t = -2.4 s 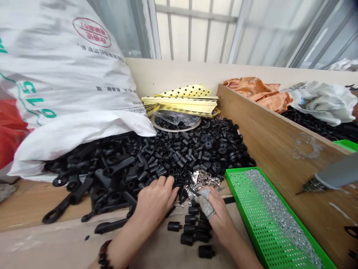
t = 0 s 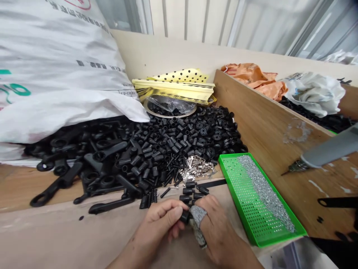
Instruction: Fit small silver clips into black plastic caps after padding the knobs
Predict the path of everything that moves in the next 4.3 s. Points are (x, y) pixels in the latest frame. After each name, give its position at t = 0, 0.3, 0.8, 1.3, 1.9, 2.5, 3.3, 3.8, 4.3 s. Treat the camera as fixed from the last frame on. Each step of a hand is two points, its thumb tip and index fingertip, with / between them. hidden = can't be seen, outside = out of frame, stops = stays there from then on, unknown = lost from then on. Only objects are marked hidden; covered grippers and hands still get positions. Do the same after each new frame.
black plastic cap: (185, 215) (185, 213) (182, 215) (180, 217) (203, 186) (192, 185) (187, 186) (183, 187) (183, 187)
left hand: (185, 207)/(188, 211) (183, 210)/(186, 208) (177, 217)/(187, 212) (179, 218)/(183, 213) (202, 185)/(206, 184) (187, 190)/(193, 190) (202, 239)/(199, 209) (175, 205)/(179, 195) (166, 188)/(170, 194)
right hand: (202, 227)/(191, 227) (193, 230)/(182, 220) (194, 226)/(186, 209) (193, 232)/(186, 227) (217, 197)/(206, 181) (205, 199)/(194, 181) (200, 195)/(188, 181) (196, 188)/(188, 180) (200, 191)/(190, 182)

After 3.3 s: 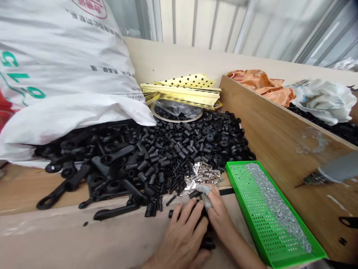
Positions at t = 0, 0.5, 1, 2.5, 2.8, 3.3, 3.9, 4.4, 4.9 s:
thin black plastic pin: hidden hidden hidden (198, 180) (203, 178) (208, 176) (209, 175) (205, 177) (193, 192)
left hand: (210, 254)/(207, 220) (183, 214)/(186, 203) (173, 196)/(177, 202) (156, 199)/(161, 204) (159, 193)/(159, 201) (191, 170)/(193, 169) (190, 184)/(186, 189) (194, 179)/(193, 179) (190, 191)/(192, 193)
right hand: (208, 204)/(196, 189) (204, 196)/(196, 188) (208, 200)/(198, 190) (209, 192)/(199, 184) (212, 190)/(204, 187) (216, 186)/(209, 180) (218, 185)/(211, 184) (214, 190)/(206, 188) (206, 200)/(197, 203)

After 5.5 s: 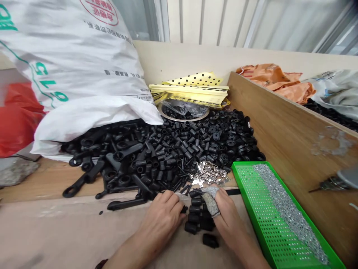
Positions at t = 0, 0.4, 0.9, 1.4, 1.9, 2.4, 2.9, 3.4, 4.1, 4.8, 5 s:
black plastic cap: hidden hidden hidden hidden (189, 210) (188, 217) (189, 214) (186, 222) (187, 229) (180, 219) (180, 219)
left hand: (182, 211)/(182, 212) (163, 210)/(165, 209) (172, 191)/(175, 188) (178, 181)/(184, 171) (189, 212)/(199, 202) (190, 218)/(197, 215) (190, 217)/(196, 213) (187, 229)/(194, 216) (185, 234)/(193, 225) (184, 194)/(183, 202) (184, 191)/(185, 198)
right hand: (212, 201)/(200, 196) (210, 203)/(196, 196) (206, 201)/(194, 194) (212, 203)/(198, 195) (209, 224)/(195, 220) (205, 225)/(196, 229) (206, 229)/(194, 223) (202, 232)/(194, 235) (217, 211)/(217, 219) (214, 193)/(210, 197) (214, 195)/(211, 199)

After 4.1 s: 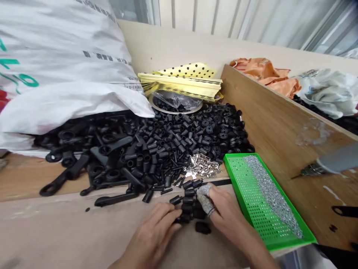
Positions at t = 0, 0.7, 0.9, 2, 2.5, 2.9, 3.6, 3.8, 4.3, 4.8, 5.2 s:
black plastic cap: (180, 220) (172, 211) (172, 211) (172, 211) (172, 211) (172, 211) hidden hidden hidden hidden hidden
black plastic cap: hidden hidden hidden hidden hidden hidden (185, 193) (185, 196) (184, 205) (187, 212) (186, 213)
left hand: (178, 224)/(186, 215) (176, 187)/(175, 194) (176, 184)/(178, 190) (173, 196)/(175, 198) (157, 189)/(159, 194) (167, 183)/(170, 183) (185, 190)/(186, 188) (185, 193)/(188, 194) (181, 205)/(188, 203) (188, 206)/(189, 211) (184, 212)/(190, 210)
right hand: (209, 201)/(209, 208) (206, 184)/(202, 188) (207, 186)/(203, 189) (207, 191)/(201, 197) (209, 197)/(199, 198) (206, 200)/(196, 197) (204, 206)/(195, 206) (202, 207)/(192, 208) (199, 221)/(190, 219) (201, 224)/(191, 225) (197, 226)/(188, 222)

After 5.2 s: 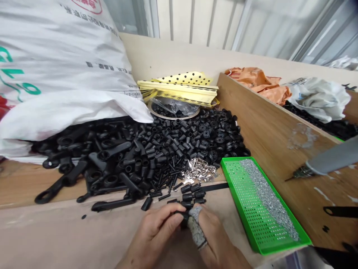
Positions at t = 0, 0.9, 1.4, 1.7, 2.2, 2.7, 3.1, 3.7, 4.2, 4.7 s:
black plastic cap: (183, 217) (180, 229) (182, 232) (179, 233) (184, 218) hidden hidden hidden hidden hidden
left hand: (182, 216)/(187, 214) (179, 233)/(186, 225) (180, 236)/(188, 226) (177, 238)/(186, 233) (161, 198)/(167, 198) (164, 192)/(167, 198) (171, 190)/(174, 199) (174, 186)/(173, 190) (182, 156)/(185, 154) (176, 156)/(180, 154)
right hand: (194, 230)/(185, 226) (195, 234)/(185, 231) (196, 241)/(190, 251) (196, 243)/(189, 250) (210, 219)/(198, 213) (197, 206)/(184, 201) (189, 199)/(179, 200) (206, 183)/(200, 186) (210, 178)/(203, 172) (210, 180)/(202, 173)

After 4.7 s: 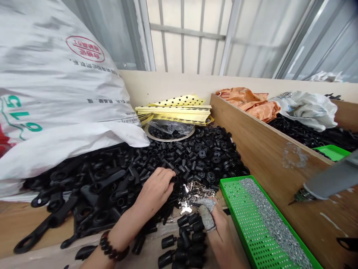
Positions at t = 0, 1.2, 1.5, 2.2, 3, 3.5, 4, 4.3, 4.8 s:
black plastic cap: (173, 179) (169, 245) (168, 252) (166, 259) (167, 259) (166, 235) (161, 234) stops
left hand: (171, 183)/(176, 180) (170, 244)/(180, 245) (169, 250)/(179, 250) (170, 258)/(180, 257) (164, 258)/(172, 251) (166, 232)/(168, 232) (150, 236)/(153, 236) (152, 228)/(154, 236) (168, 213)/(170, 219)
right hand: (207, 211)/(199, 203) (190, 260)/(179, 262) (192, 265)/(179, 266) (188, 268)/outside (183, 257)/outside (194, 226)/(191, 237) (195, 229)/(185, 233) (193, 221)/(186, 226) (197, 216)/(190, 219)

